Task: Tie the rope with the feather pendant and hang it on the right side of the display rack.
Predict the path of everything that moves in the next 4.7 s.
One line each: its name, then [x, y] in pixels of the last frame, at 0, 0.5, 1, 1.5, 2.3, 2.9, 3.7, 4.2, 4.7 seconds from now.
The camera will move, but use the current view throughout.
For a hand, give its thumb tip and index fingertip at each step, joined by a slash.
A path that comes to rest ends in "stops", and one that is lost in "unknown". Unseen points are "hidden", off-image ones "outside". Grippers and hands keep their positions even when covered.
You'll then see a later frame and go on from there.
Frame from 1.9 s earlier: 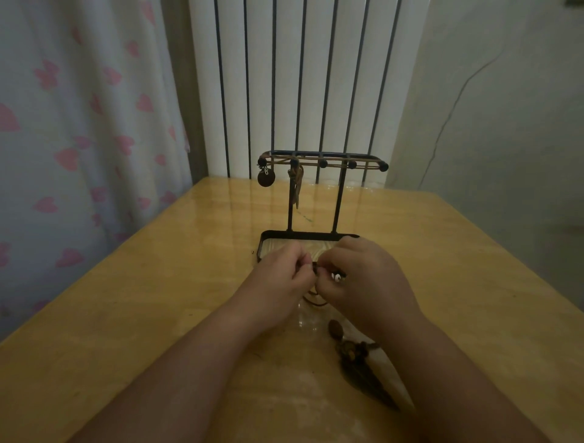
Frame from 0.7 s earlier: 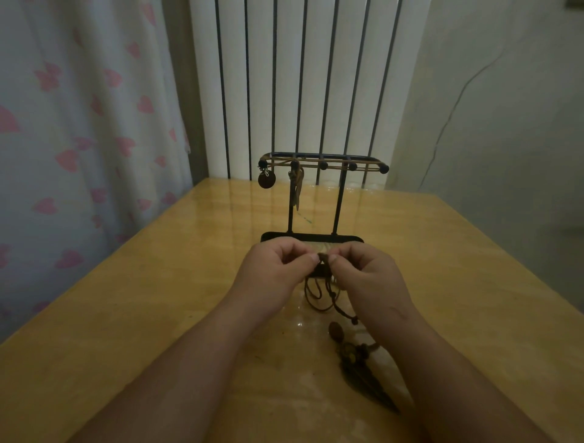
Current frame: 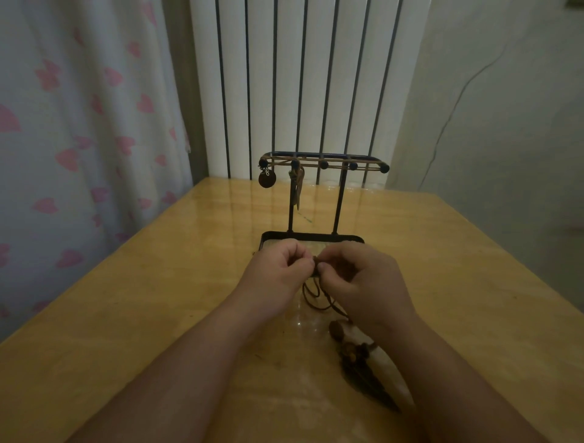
right hand: [318, 264]/[312, 258] [324, 258]/[319, 263] [328, 254]/[320, 262] [329, 258]/[328, 242] [333, 256]/[320, 260] [335, 253]/[321, 258] [353, 248]/[345, 257] [318, 269]/[320, 272] [333, 249]/[327, 258]

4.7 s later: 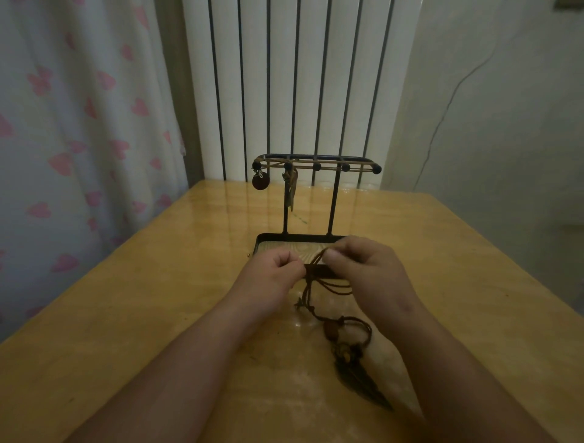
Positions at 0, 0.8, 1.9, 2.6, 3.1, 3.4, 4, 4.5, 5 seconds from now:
left hand: [305, 262]/[307, 275] [293, 259]/[303, 268] [303, 264]/[302, 263] [300, 264]/[311, 265] [307, 256]/[316, 258] [307, 260]/[316, 269] [301, 261]/[313, 259] [303, 260]/[312, 257] [291, 249]/[304, 244]
right hand: [326, 250]/[320, 259] [337, 265]/[327, 276] [308, 262]/[303, 257] [307, 270]/[302, 263] [316, 257]/[307, 259] [313, 264]/[309, 274] [311, 264]/[304, 267] [317, 260]/[309, 262] [325, 259]/[312, 254]

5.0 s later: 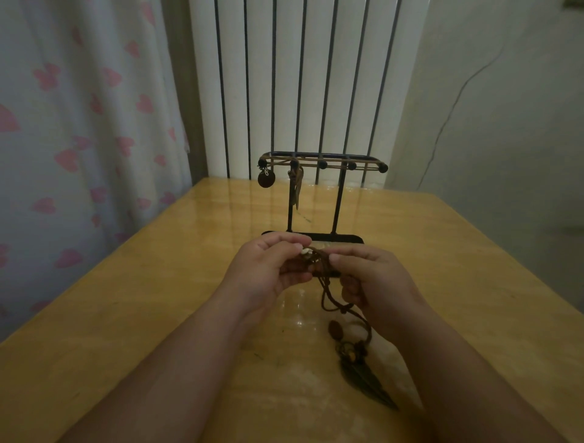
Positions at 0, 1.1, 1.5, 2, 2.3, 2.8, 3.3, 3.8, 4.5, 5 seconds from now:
left hand: [297, 248]/[309, 243] [293, 236]/[308, 233] [317, 252]/[321, 246] [303, 251]/[311, 239] [301, 246]/[318, 248] [307, 249]/[320, 250] [308, 239]/[311, 270] [306, 247]/[317, 262] [295, 250]/[309, 242] [302, 247]/[320, 246]
right hand: [331, 258]/[317, 253] [338, 243]/[326, 246] [337, 247]/[327, 250] [337, 245]/[328, 241] [340, 246]/[328, 246] [321, 254]/[319, 255] [313, 265]/[316, 263] [309, 262]/[311, 267] [334, 243]/[332, 242] [363, 231]/[361, 227]

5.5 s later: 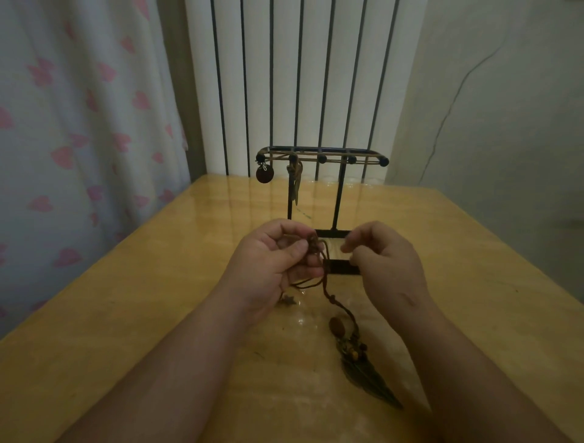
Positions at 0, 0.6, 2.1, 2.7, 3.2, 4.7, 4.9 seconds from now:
left hand: [303, 246]/[313, 235] [301, 252]/[314, 218] [316, 249]/[324, 248] [308, 248]/[314, 227] [304, 241]/[314, 229] [318, 253]/[328, 268] [318, 258]/[329, 266]
right hand: [354, 245]/[343, 237] [339, 246]/[329, 254] [327, 252]/[320, 244] [323, 247]/[322, 246] [327, 248]/[322, 242] [328, 254]/[324, 259] [330, 247]/[323, 257]

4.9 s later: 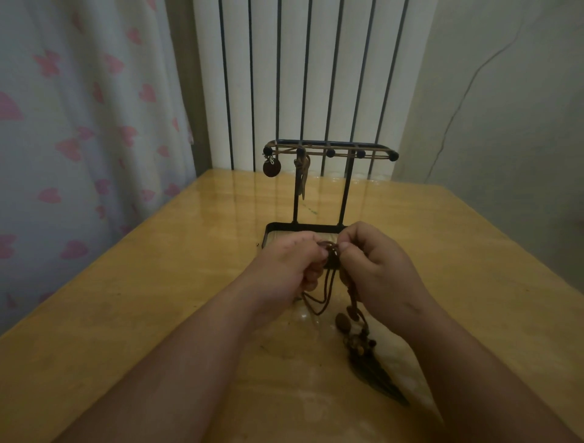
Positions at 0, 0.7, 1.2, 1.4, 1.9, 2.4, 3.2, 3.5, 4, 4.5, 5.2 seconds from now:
left hand: [326, 253]/[337, 261] [321, 251]/[335, 257] [325, 249]/[334, 256] [330, 253]/[338, 261] [324, 254]/[336, 263] [325, 254]/[332, 263] [317, 250]/[318, 261] [321, 255]/[321, 265] [312, 245]/[322, 249] [295, 246]/[301, 242] [317, 257]/[317, 250]
right hand: [338, 243]/[331, 252] [333, 247]/[327, 245] [332, 246]/[328, 248] [336, 249]/[332, 255] [335, 248]/[328, 254] [338, 243]/[333, 255] [337, 240]/[330, 232] [352, 231]/[336, 241] [342, 243]/[336, 242] [356, 238]/[350, 241] [318, 252]/[314, 242]

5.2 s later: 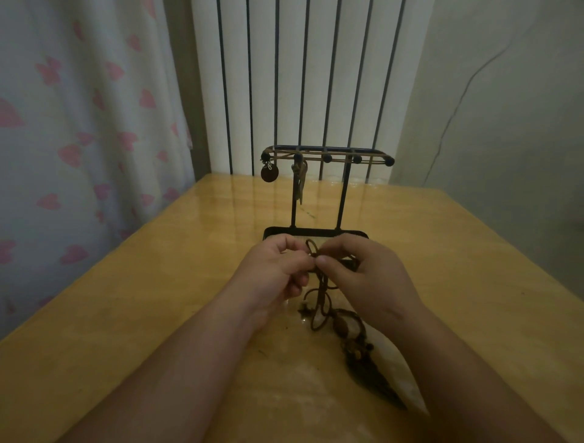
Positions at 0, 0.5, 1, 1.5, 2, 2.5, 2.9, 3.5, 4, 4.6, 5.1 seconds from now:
left hand: [315, 261]/[314, 254] [302, 258]/[307, 247] [322, 259]/[331, 252] [322, 258]/[328, 267] [328, 280]/[333, 278] [311, 249]/[325, 257] [303, 240]/[313, 252] [268, 237]/[276, 242] [269, 230]/[284, 234] [341, 277]/[319, 219] [327, 263]/[327, 224]
right hand: [315, 257]/[311, 246] [353, 240]/[331, 237] [346, 232]/[343, 231] [374, 222]/[359, 225] [382, 219]/[369, 220] [351, 244]/[353, 234] [309, 278]/[316, 263] [339, 254]/[331, 265] [361, 241]/[352, 255] [360, 231]/[345, 246] [355, 249]/[342, 255]

